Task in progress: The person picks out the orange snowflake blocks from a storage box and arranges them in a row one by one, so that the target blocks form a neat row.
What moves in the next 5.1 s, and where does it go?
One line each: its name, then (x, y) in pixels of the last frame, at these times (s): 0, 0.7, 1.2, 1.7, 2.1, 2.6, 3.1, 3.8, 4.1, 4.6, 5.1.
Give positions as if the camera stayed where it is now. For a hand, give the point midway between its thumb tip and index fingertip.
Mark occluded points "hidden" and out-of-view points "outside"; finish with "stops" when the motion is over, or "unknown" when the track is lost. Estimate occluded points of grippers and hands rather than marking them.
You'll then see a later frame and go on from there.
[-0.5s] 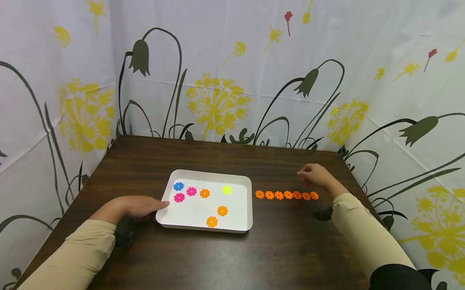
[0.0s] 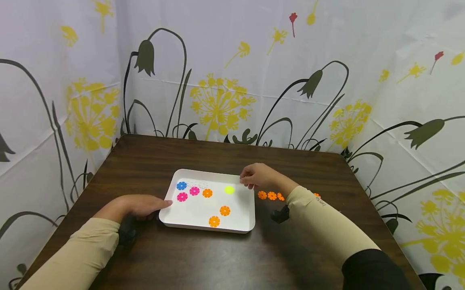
orange snowflake block: (225, 211) (225, 211) (223, 209) (229, 203) (242, 189) (269, 185) (293, 186) (325, 192) (325, 195) stops
right hand: (233, 181) (214, 206) (215, 209) (218, 201) (231, 188) (257, 182) (281, 183) (313, 190) (315, 193) (309, 184) (273, 177)

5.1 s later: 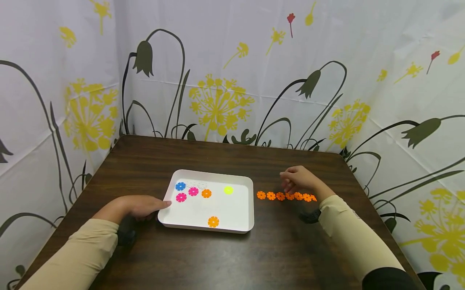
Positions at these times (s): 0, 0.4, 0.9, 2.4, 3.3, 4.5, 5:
orange snowflake block: (214, 222) (214, 222) (214, 222) (213, 219) (231, 199) (306, 184) (329, 190)
right hand: (272, 177) (255, 176) (237, 180) (204, 219) (219, 194) (293, 180) (316, 187)

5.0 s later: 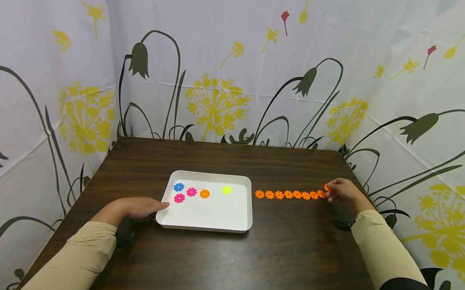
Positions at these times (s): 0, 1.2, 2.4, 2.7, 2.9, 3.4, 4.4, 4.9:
orange snowflake block: (205, 193) (205, 193) (205, 193) (205, 193) (204, 194) (205, 196) (236, 179) (278, 172)
right hand: (315, 185) (302, 179) (212, 179) (202, 188) (199, 191) (200, 194) (225, 175) (267, 168)

